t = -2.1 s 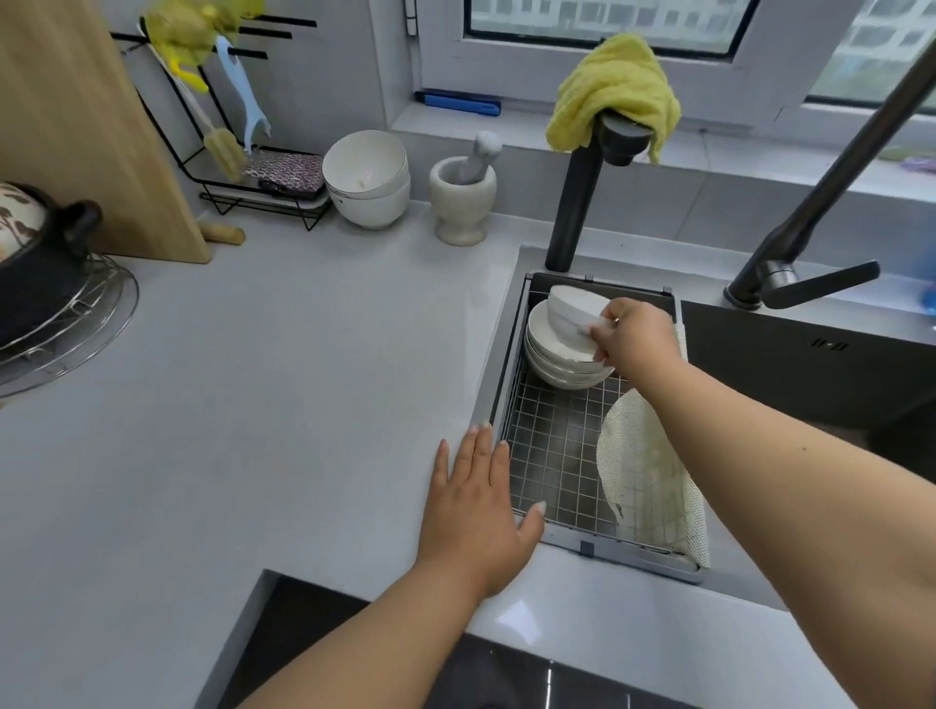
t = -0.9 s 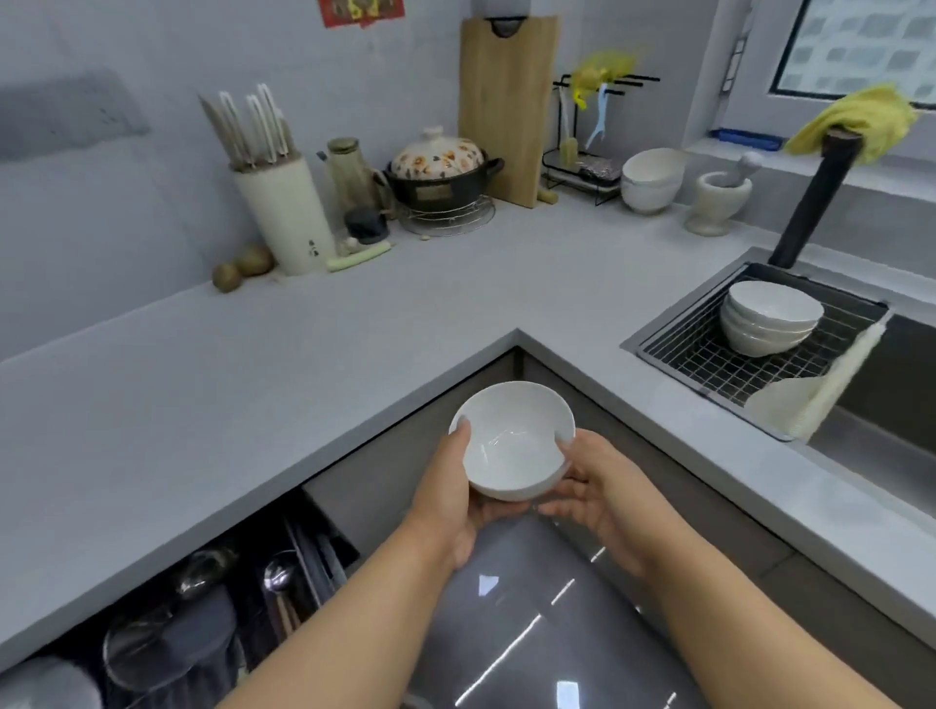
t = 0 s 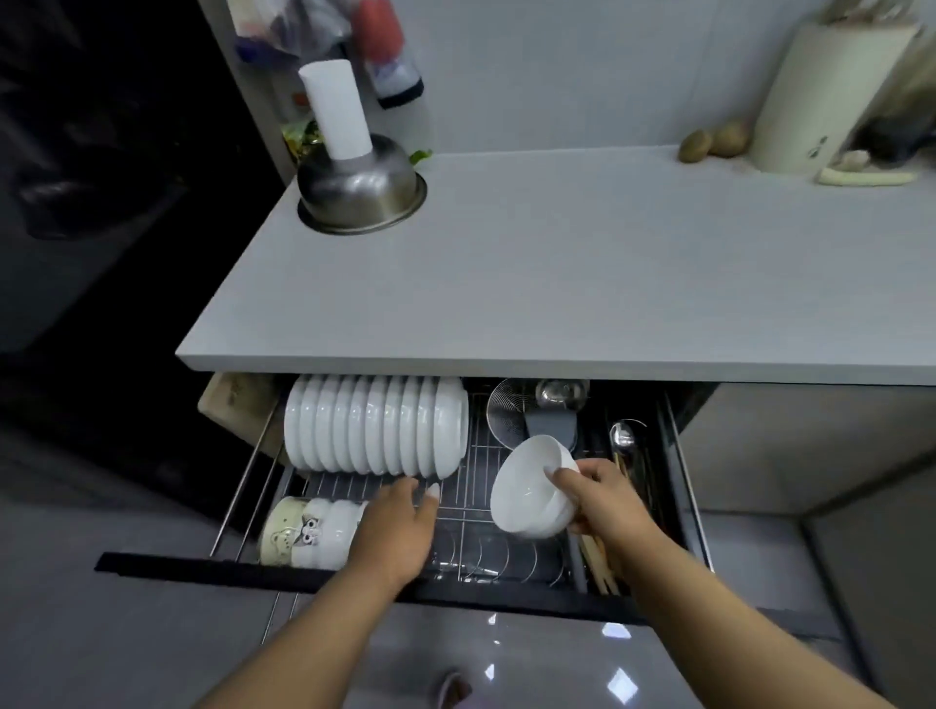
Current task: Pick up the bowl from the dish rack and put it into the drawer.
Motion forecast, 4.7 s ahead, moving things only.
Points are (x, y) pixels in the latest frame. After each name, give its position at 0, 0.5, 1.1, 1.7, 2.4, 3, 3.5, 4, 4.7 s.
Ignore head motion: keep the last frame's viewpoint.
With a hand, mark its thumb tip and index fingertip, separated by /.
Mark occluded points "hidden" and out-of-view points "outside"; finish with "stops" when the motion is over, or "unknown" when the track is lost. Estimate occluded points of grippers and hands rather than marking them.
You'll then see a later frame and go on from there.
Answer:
small white bowl: (534, 487) (448, 530) (429, 541) stops
left hand: (433, 485)/(427, 495) (380, 523)/(363, 481) (381, 527)/(364, 483) (386, 519)/(374, 497) (709, 521)/(695, 494) outside outside outside outside
right hand: (545, 470)/(555, 477) (432, 511)/(471, 503) (405, 543)/(448, 527) (443, 503)/(458, 497) (857, 522)/(869, 514) outside outside outside outside

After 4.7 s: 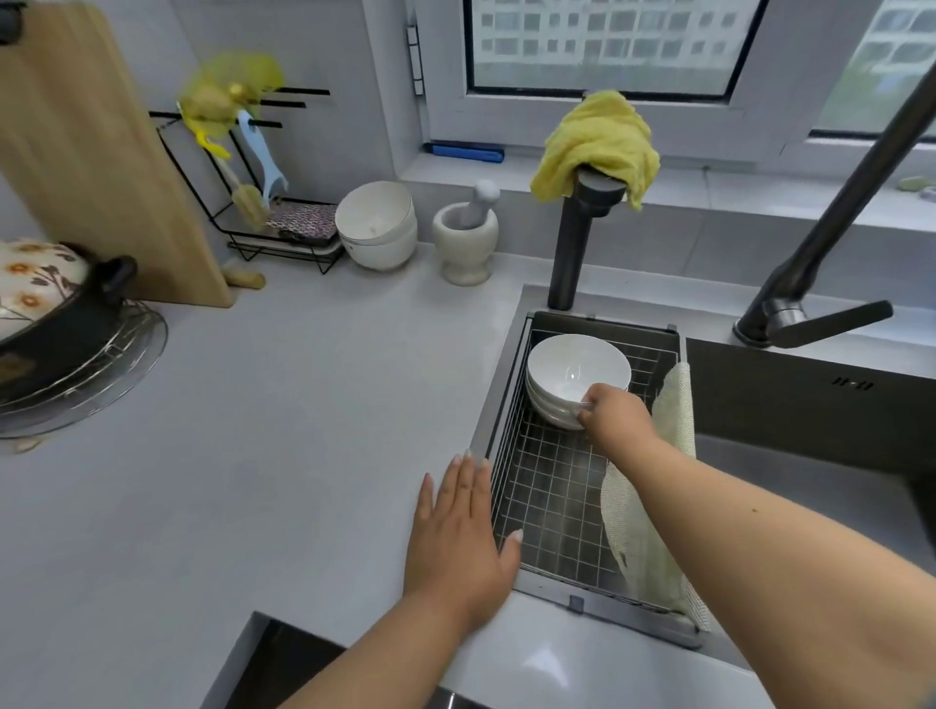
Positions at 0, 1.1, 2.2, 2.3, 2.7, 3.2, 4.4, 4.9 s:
white ceramic bowl: (578, 371) (543, 591) hidden hidden hidden hidden hidden hidden
left hand: (515, 520)/(480, 450) (486, 590)/(505, 575) unknown
right hand: (583, 409)/(586, 410) outside unknown

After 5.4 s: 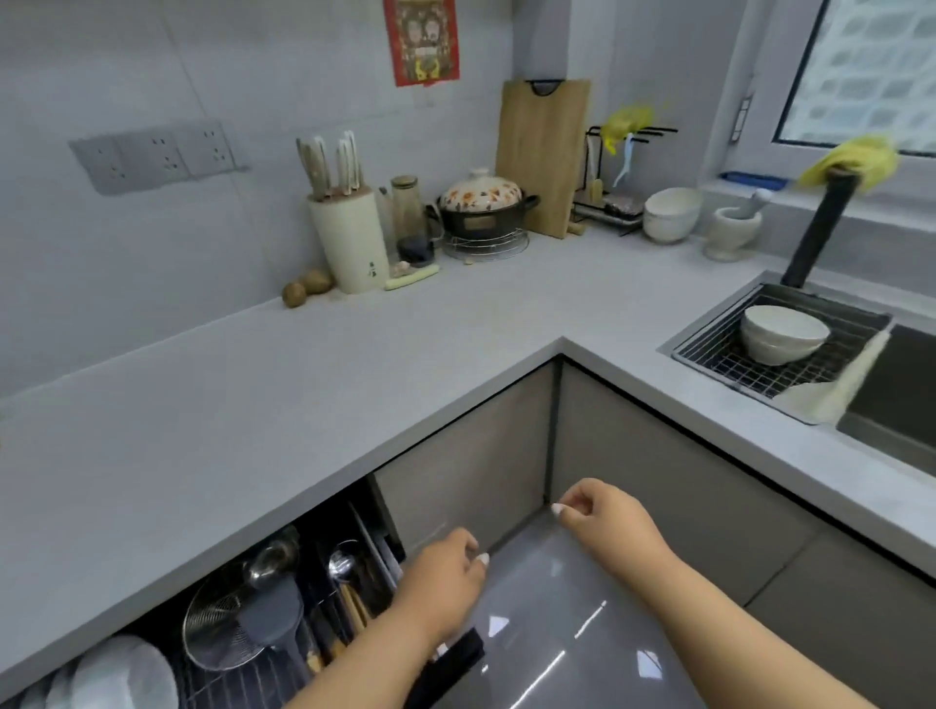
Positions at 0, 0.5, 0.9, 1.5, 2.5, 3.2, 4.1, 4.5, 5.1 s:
white ceramic bowl: (785, 329) (785, 329) (785, 329) (785, 329) (798, 305) (720, 318) (437, 473) (272, 649) outside
left hand: (487, 547)/(482, 545) (643, 468)/(631, 461) (692, 384)/(676, 366) (713, 351)/(706, 319) (685, 342)/(706, 313) (697, 307)/(703, 321) (383, 479)/(420, 497) outside outside
right hand: (553, 503)/(562, 510) (730, 459)/(734, 467) (779, 401)/(780, 409) (765, 338)/(782, 335) (785, 324)/(790, 329) (706, 354)/(741, 352) (473, 453)/(463, 465) (272, 623)/(313, 600) outside/(277, 695)

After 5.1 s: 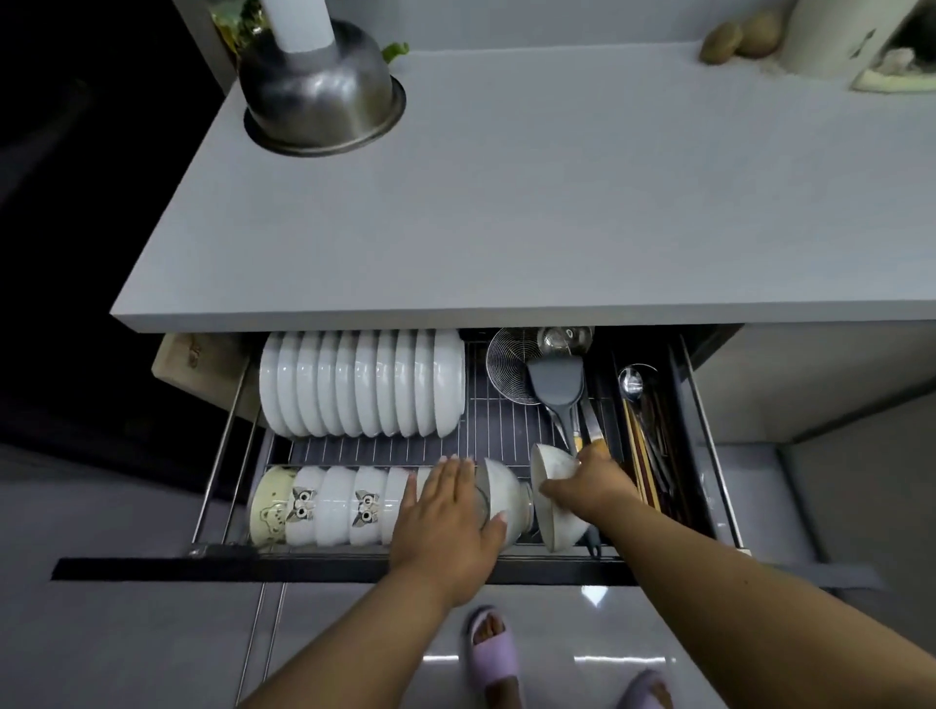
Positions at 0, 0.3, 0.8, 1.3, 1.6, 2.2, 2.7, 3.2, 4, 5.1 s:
white ceramic bowl: (557, 497) (542, 501) (531, 506) stops
left hand: (500, 500)/(466, 447) (501, 506)/(471, 454) (501, 512)/(473, 473) (566, 467)/(550, 452) (821, 448)/(796, 440) outside outside outside outside outside
right hand: (539, 483)/(579, 456) (523, 488)/(558, 464) (515, 490)/(553, 479) (660, 455)/(668, 464) outside outside outside outside outside outside

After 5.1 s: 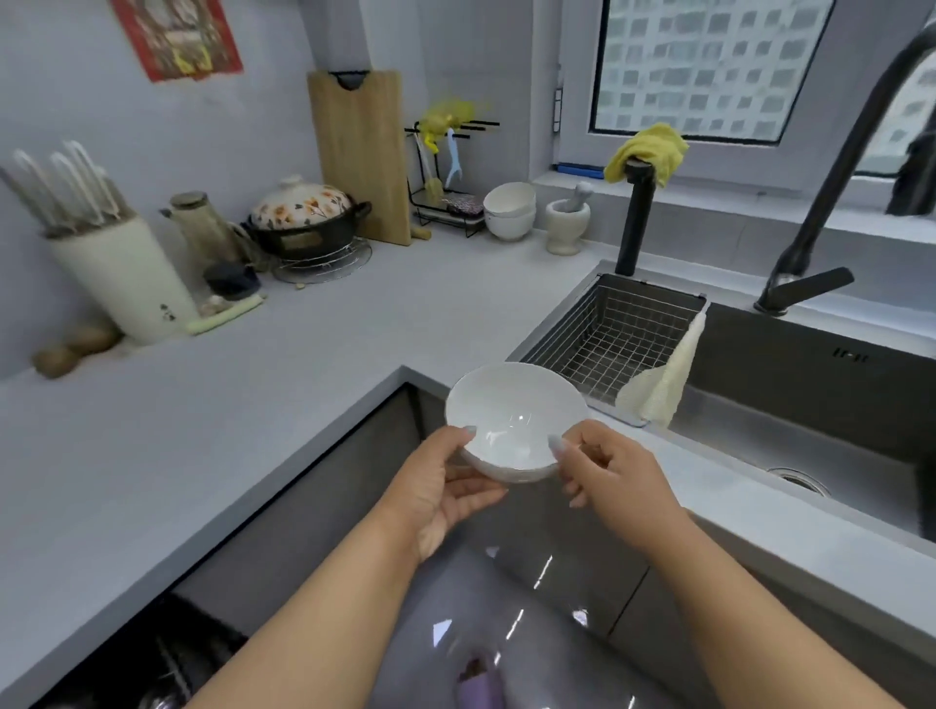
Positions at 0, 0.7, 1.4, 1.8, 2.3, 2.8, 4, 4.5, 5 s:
white ceramic bowl: (516, 421) outside outside outside outside outside outside outside outside
left hand: (476, 435)/(482, 442) outside outside outside outside outside outside outside outside
right hand: (547, 441)/(555, 458) (166, 686)/(176, 682) outside outside outside outside outside outside outside

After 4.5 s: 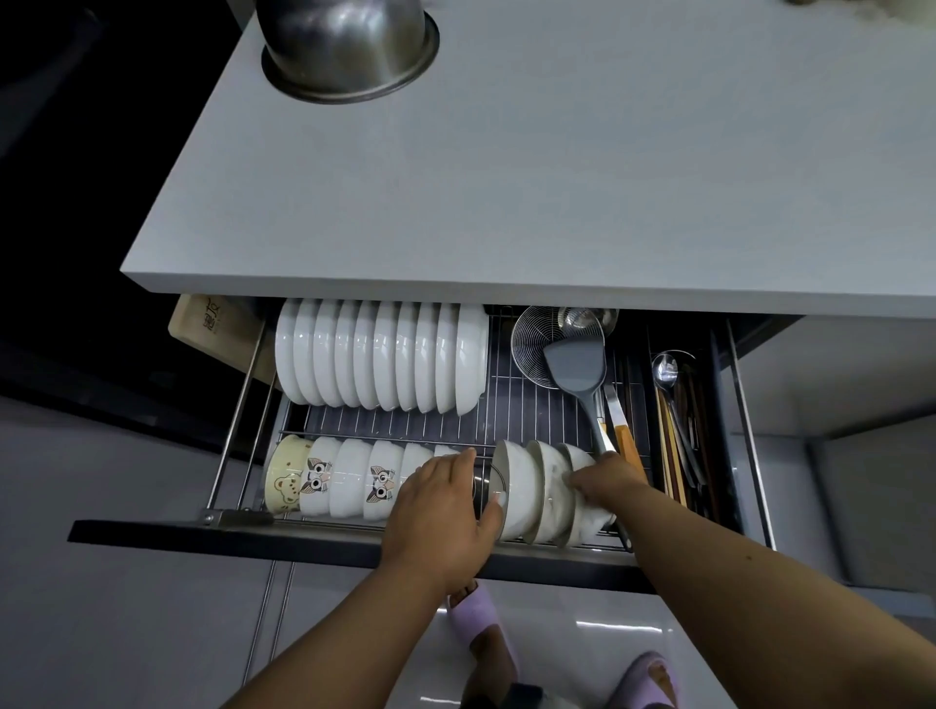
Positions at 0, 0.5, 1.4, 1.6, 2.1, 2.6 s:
white ceramic bowl: (586, 496) (586, 327) (586, 327) (586, 327) hidden hidden
pull-out drawer with wire rack: (486, 437) (486, 437) (478, 357) (481, 349) (474, 326) (458, 326)
left hand: (495, 485)/(470, 435) (497, 478)/(474, 436) (495, 353)/(481, 302) (496, 328)/(479, 274) (523, 242)/(500, 205) (544, 289)/(510, 198)
right hand: (569, 477)/(589, 470) (566, 428)/(600, 404) (592, 336)/(618, 307) (581, 316)/(606, 273) (588, 279)/(604, 257) outside

